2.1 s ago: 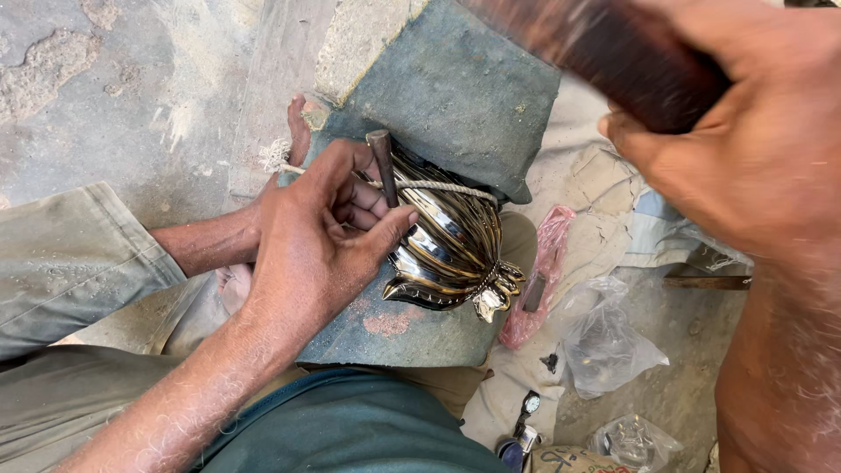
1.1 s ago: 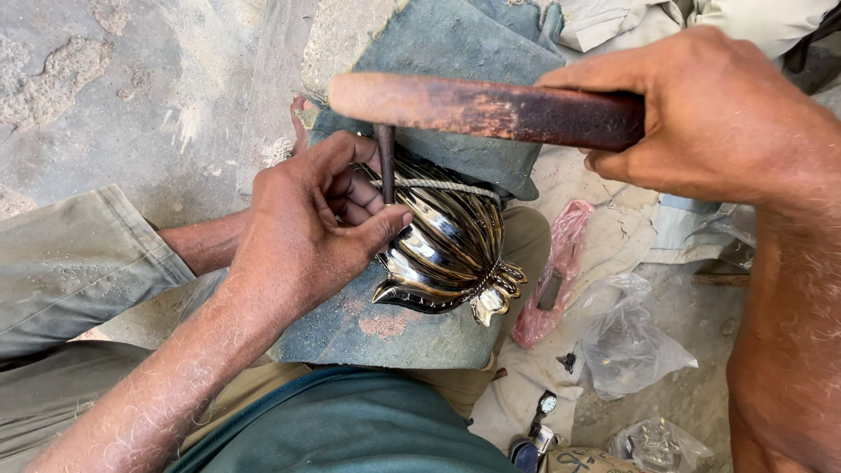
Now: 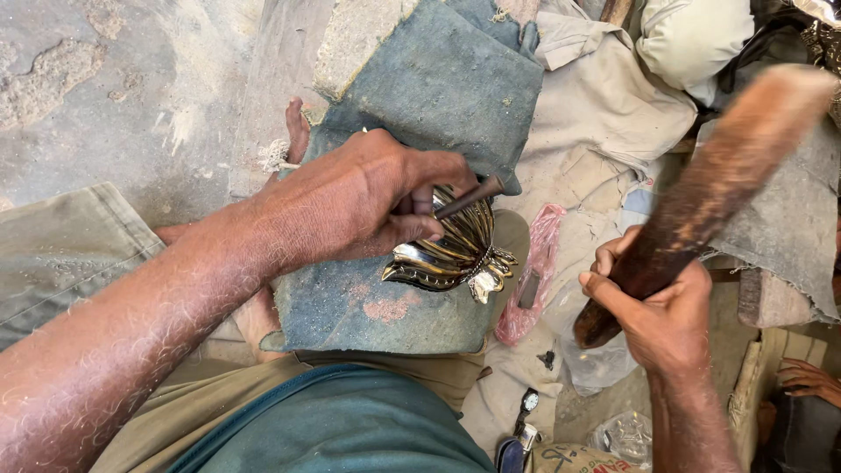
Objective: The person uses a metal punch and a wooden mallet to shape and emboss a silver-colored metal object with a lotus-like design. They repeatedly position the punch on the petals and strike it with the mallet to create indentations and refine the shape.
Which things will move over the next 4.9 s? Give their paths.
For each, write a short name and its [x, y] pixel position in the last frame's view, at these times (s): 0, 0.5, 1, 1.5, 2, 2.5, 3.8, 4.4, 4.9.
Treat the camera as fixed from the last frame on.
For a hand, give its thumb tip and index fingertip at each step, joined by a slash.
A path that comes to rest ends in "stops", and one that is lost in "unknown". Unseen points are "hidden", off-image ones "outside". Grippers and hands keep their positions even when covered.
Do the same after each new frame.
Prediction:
dark metal punch: [468, 198] [469, 227] [464, 249] [397, 118] [407, 169] [413, 174] [373, 167] [378, 165] [409, 164]
wooden mallet stick: [696, 210] [727, 295] [659, 300] [735, 368] [717, 235] [644, 81] [698, 24] [546, 29] [552, 89]
left hand: [434, 238]/[463, 190] [436, 254]/[475, 214] [425, 258]/[480, 232] [390, 165]/[397, 115] [403, 220]/[410, 159] [406, 228]/[411, 171] [395, 216]/[375, 176] [403, 211]/[382, 181] [417, 222]/[399, 195]
right hand: [587, 275]/[613, 252] [603, 297]/[644, 285] [595, 295]/[622, 282] [597, 324]/[634, 322] [594, 282]/[617, 254] [603, 191]/[629, 107] [605, 67]/[626, 39] [563, 96]/outside [577, 172]/[560, 119]

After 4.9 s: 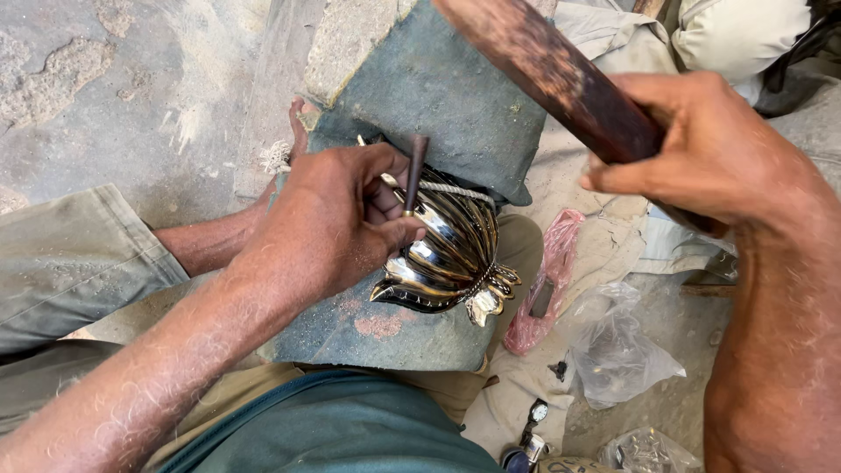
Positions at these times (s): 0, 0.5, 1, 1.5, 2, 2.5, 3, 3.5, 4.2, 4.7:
dark metal punch: [415, 173] [470, 208] [486, 241] [475, 266] [406, 108] [361, 146] [421, 177] [427, 184] [404, 180] [402, 174]
wooden mallet stick: [572, 95] [709, 169] [595, 284] [586, 317] outside [684, 342] [717, 258] [561, 155] [566, 148] [622, 89]
left hand: [422, 234]/[404, 206] [437, 253]/[465, 198] [440, 270]/[482, 231] [430, 286]/[476, 259] [388, 186]/[401, 126] [379, 199]/[373, 154] [419, 232]/[415, 186] [419, 239]/[421, 185] [414, 234]/[409, 176] [415, 228]/[398, 190]
right hand: [595, 183]/[580, 126] [606, 270]/[634, 244] [583, 351]/[600, 335] [571, 358]/[595, 355] [571, 397]/[607, 396] [503, 328]/[531, 316] [611, 273]/[660, 227] [617, 210]/[610, 146] [630, 188]/[614, 121] [618, 159]/[633, 90]

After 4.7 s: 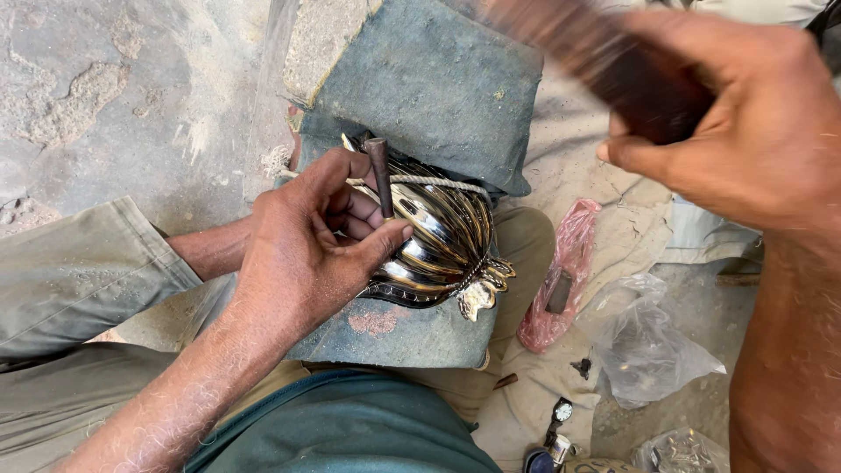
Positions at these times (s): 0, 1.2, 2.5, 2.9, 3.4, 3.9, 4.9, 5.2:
dark metal punch: [382, 179] [455, 203] [412, 187] [447, 189] [471, 206] [472, 207] [449, 204] [446, 194]
wooden mallet stick: [605, 66] [650, 171] [596, 106] [580, 185] [600, 213] [713, 189] [600, 193] [648, 138]
left hand: [400, 232]/[380, 195] [432, 254]/[454, 197] [423, 242]/[401, 206] [432, 249]/[435, 199] [446, 256]/[468, 199] [447, 258]/[472, 208] [431, 251]/[428, 219] [438, 249]/[430, 210]
right hand: [610, 142]/[616, 65] [604, 270]/[620, 215] [619, 196]/[631, 107] [617, 250]/[609, 184] [608, 280]/[623, 232] [626, 277]/[652, 235] [629, 255]/[629, 188] [642, 230]/[664, 164]

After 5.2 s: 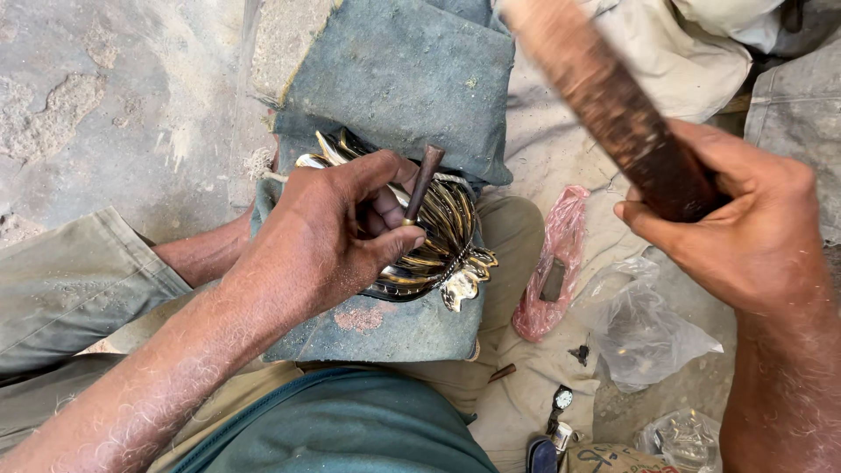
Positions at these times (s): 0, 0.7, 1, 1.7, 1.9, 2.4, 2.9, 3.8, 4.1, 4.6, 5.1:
dark metal punch: [422, 184] [451, 190] [450, 195] [463, 205] [453, 200] [232, 137] [294, 151] [310, 221] [305, 175] [443, 267] [347, 265]
wooden mallet stick: [620, 112] [677, 147] [705, 148] [636, 198] [593, 200] [510, 371] [466, 408] stops
shiny lotus-shaped metal piece: [428, 236] [428, 236] [428, 236] [428, 236] [428, 236] [428, 236] [395, 254] [382, 305] [394, 285] [424, 203] [401, 216]
knotted white rope: [445, 177] [445, 177] [445, 177] [445, 177] [445, 177] [445, 177] [445, 177] [397, 208] [400, 191] [315, 209] [405, 236]
left hand: [416, 241]/[407, 202] [436, 246]/[447, 195] [430, 247]/[442, 200] [429, 255]/[464, 202] [430, 244]/[447, 200] [260, 180]/[259, 150] [316, 159]/[309, 153] [342, 244]/[310, 196] [361, 186]/[322, 155] [455, 280]/[440, 250] [401, 263]/[345, 249]
right hand: [627, 210]/[645, 140] [614, 243]/[638, 198] [626, 246]/[656, 189] [611, 275]/[632, 212] [609, 258]/[632, 226] [492, 339]/[507, 296] [482, 265]/[472, 237] [436, 341]/[435, 327] [414, 343]/[419, 325] [424, 313]/[424, 297] [438, 299]/[432, 282]

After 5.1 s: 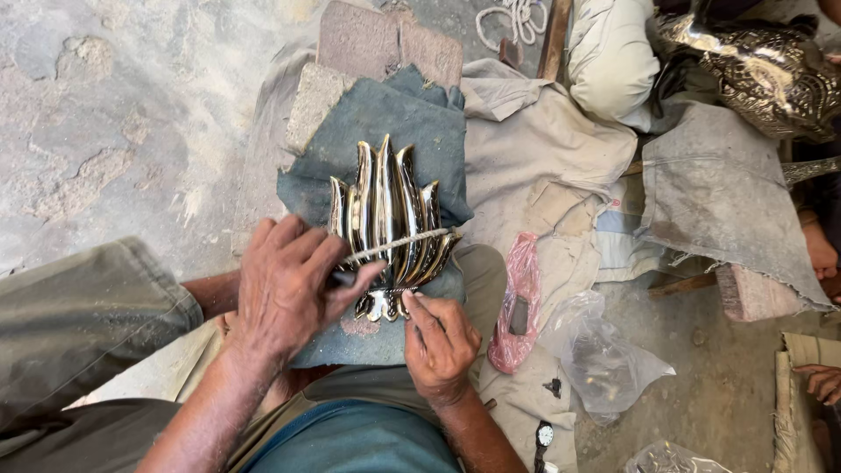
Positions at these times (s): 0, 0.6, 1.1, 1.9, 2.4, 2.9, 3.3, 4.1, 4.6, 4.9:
dark metal punch: [342, 276] [367, 343] hidden hidden [388, 82] [380, 78] [357, 73] [375, 79] [355, 80] [351, 81]
wooden mallet stick: [446, 408] [446, 408] [446, 408] [447, 397] [482, 304] [572, 106] outside [472, 40] outside outside
knotted white rope: [388, 246] [386, 297] [396, 297] [377, 292] stops
left hand: [384, 273]/[340, 264] [365, 347]/[380, 286] [365, 357]/[398, 309] [331, 274]/[359, 248] [388, 124]/[391, 96] [379, 114]/[381, 65] [367, 114]/[358, 61] [375, 113]/[378, 59] [368, 117]/[356, 73] [368, 117]/[351, 80]
right hand: [414, 311]/[409, 289] [455, 288]/[463, 261] [465, 261]/[467, 247] [417, 401]/[435, 346] [482, 331]/[485, 318] [542, 223]/[566, 180] [554, 109]/[561, 27] [562, 98]/[541, 53] [517, 29]/outside outside

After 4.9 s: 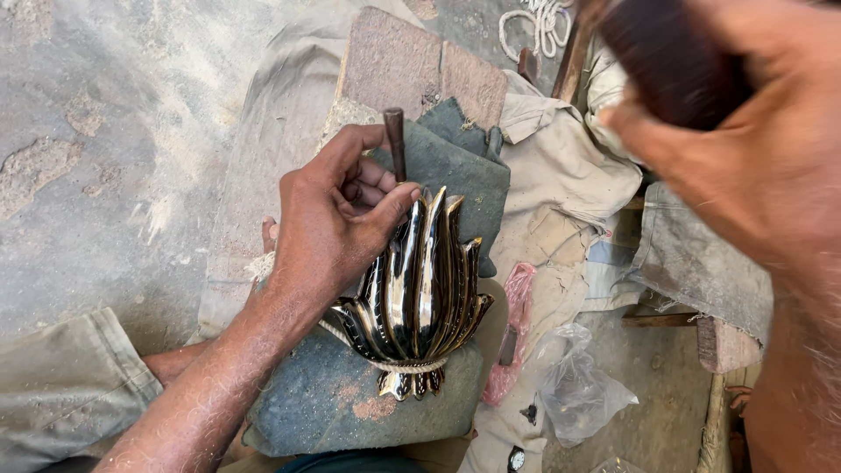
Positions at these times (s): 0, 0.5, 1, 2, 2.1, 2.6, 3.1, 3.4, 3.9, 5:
dark metal punch: [397, 146] [410, 149] [417, 149] [492, 232] [490, 236] [497, 216] [478, 203] [478, 217] [442, 177] [446, 180]
wooden mallet stick: [657, 53] [785, 118] [689, 115] [583, 266] [601, 290] [711, 335] [639, 265] [595, 272] [587, 165] [724, 149]
left hand: [413, 193]/[396, 144] [422, 192]/[407, 139] [429, 198]/[416, 147] [455, 243]/[506, 212] [463, 244]/[513, 220] [469, 245]/[508, 217] [450, 236]/[495, 186] [450, 245]/[494, 201] [430, 220]/[440, 163] [435, 225]/[446, 173]
right hand: [603, 102]/[603, 31] [665, 129]/[703, 70] [618, 176]/[634, 121] [561, 326]/[585, 306] [549, 328]/[570, 312] [582, 327]/[605, 324] [594, 327]/[628, 286] [618, 322]/[643, 278] [636, 245]/[645, 175] [660, 182]/[699, 113]

